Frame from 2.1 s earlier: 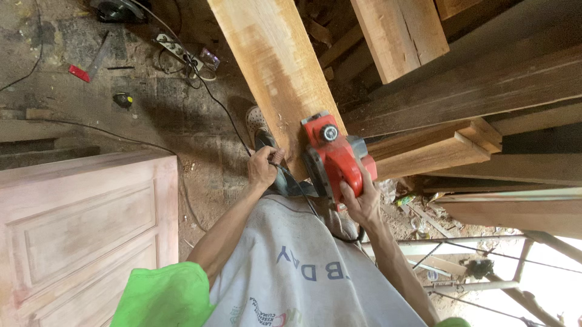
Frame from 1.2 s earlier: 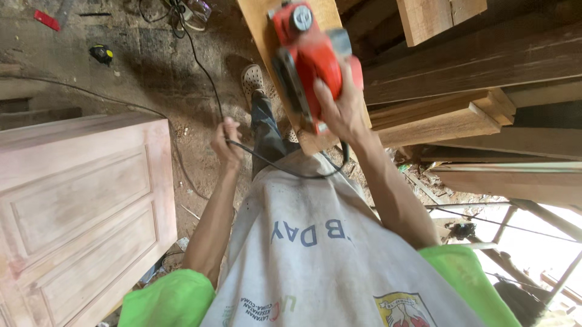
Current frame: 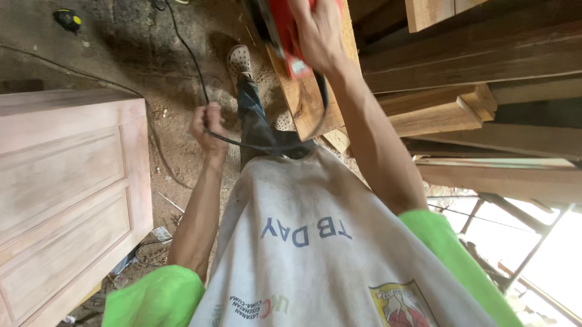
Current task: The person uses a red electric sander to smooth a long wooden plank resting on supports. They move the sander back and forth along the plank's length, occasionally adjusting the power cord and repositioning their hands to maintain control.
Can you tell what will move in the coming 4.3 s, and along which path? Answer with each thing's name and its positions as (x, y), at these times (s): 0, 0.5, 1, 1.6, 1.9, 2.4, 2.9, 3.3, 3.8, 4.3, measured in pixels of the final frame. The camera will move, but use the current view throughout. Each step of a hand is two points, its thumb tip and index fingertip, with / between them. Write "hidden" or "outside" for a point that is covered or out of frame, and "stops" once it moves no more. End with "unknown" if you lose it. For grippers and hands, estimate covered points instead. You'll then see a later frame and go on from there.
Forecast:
red electric planer-style sander: (286, 18) (339, 153) (318, 72) (351, 41) (367, 120) outside outside outside outside outside
black power cord: (264, 148) (309, 189) (298, 183) (285, 151) (318, 159) (289, 69) outside outside (265, 121) (257, 69)
left hand: (212, 105)/(218, 110) (276, 125)/(269, 137) (263, 99)/(258, 110) (269, 91)/(263, 103) (296, 78)/(274, 59) outside outside outside (188, 29)/(202, 41) outside
right hand: (299, 5)/outside (352, 179)/(354, 152) (322, 83)/(336, 57) (351, 55)/(370, 21) (373, 145)/(385, 119) outside outside outside outside outside

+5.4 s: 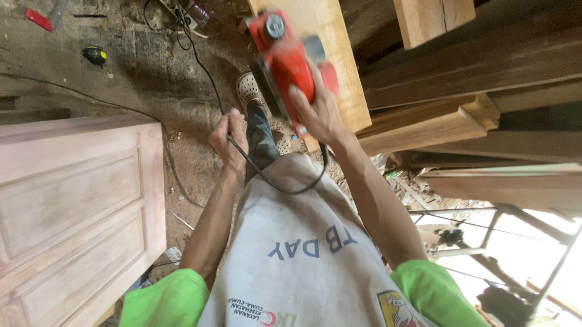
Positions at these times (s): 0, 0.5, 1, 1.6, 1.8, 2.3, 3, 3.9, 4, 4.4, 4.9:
red electric planer-style sander: (289, 71) (321, 136) outside (366, 149) (362, 136) (341, 2) (382, 123) outside outside outside outside
black power cord: (286, 192) (295, 205) (275, 132) (322, 199) (319, 192) (272, 137) (319, 182) (241, 7) outside outside outside
left hand: (234, 113)/(241, 116) (253, 129)/(251, 139) (226, 85)/(229, 95) (300, 127)/(295, 126) (303, 122)/(299, 119) (272, 74)/(266, 72) (297, 115)/(292, 112) outside outside outside outside
right hand: (294, 91)/(306, 57) (324, 160)/(337, 131) outside (363, 173)/(379, 148) (358, 164)/(373, 139) (327, 15)/outside (376, 139)/(395, 114) outside outside outside outside

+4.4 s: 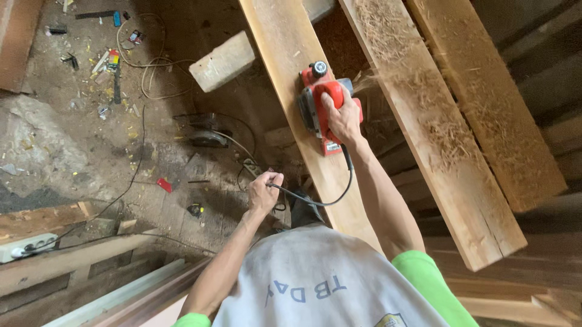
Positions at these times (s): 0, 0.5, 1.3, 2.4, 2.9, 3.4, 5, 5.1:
red electric planer-style sander: (326, 103) (286, 11) (321, 151) (285, 86) (278, 66) outside outside outside
black power cord: (320, 204) (292, 102) (334, 219) (308, 140) (297, 124) (273, 48) (279, 39) (286, 50)
left hand: (280, 174)/(278, 175) (270, 137)/(265, 132) (275, 110)/(274, 94) (233, 63)/(236, 55) (234, 50)/(234, 47) (234, 49)/(232, 46) (257, 31)/(247, 24) (257, 32)/(248, 25)
right hand: (324, 95)/(330, 85) (290, 9)/outside (329, 159)/(330, 144) (292, 88)/(295, 79) (285, 70)/(286, 65) outside outside unknown

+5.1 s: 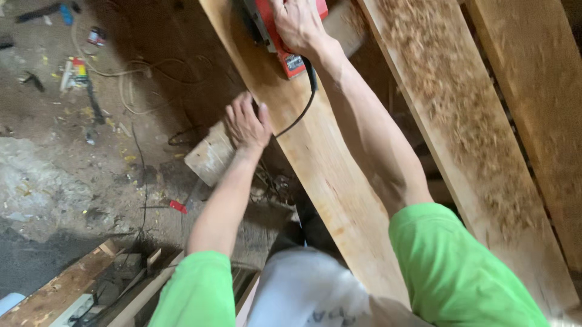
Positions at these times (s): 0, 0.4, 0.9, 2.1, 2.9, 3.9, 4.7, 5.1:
red electric planer-style sander: (285, 26) (368, 170) (369, 173) (302, 163) outside (273, 52) outside (354, 153)
black power cord: (306, 128) (382, 270) (380, 274) (332, 258) (268, 110) (308, 159) (294, 105) (366, 250)
left hand: (263, 103)/(248, 92) (261, 102)/(248, 91) (260, 103)/(248, 91) (220, 101)/(219, 91) (225, 100)/(218, 96) (245, 77)/(232, 63) (250, 75)/(238, 71) (247, 73)/(232, 63)

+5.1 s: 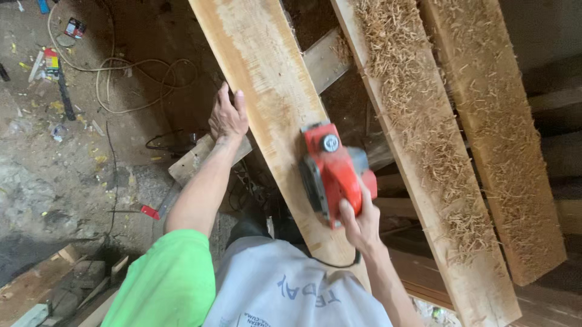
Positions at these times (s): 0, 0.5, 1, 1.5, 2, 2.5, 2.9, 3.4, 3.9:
red electric planer-style sander: (336, 175) (293, 67) (246, 7) (297, 165) (235, 53) (252, 132) outside (284, 114) (300, 124)
black power cord: (344, 266) (308, 172) (274, 120) (320, 255) (270, 148) (285, 223) (248, 105) (310, 199) (314, 222)
left hand: (240, 92)/(226, 81) (240, 93)/(226, 82) (235, 94)/(228, 84) (215, 91)/(221, 87) (204, 102)/(205, 98) (204, 117)/(200, 108) (210, 111)/(203, 109) (212, 109)/(202, 111) (222, 53)/(213, 50)
right hand: (342, 198)/(353, 173) (295, 73)/(308, 46) outside (301, 187)/(310, 157) (226, 48)/(240, 18) (253, 147)/(264, 118) outside (285, 126)/(298, 97) (299, 132)/(315, 106)

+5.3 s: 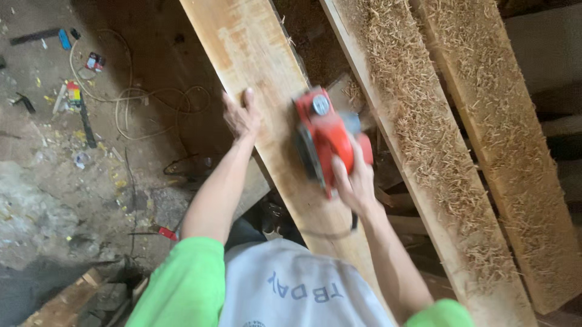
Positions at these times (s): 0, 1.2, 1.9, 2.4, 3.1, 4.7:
red electric planer-style sander: (330, 141) (287, 137) (279, 165) (246, 104) (218, 61) hidden
black power cord: (335, 236) (310, 224) (317, 227) (238, 199) (138, 131) outside
left hand: (250, 89)/(222, 90) (225, 99)/(223, 92) (312, 252)/(308, 244) (171, 257)/(168, 253) (29, 113)/(44, 114) outside
right hand: (334, 158)/(346, 132) (290, 140)/(295, 115) (279, 171)/(290, 141) (235, 97)/(246, 73) (210, 43)/(232, 37) unknown

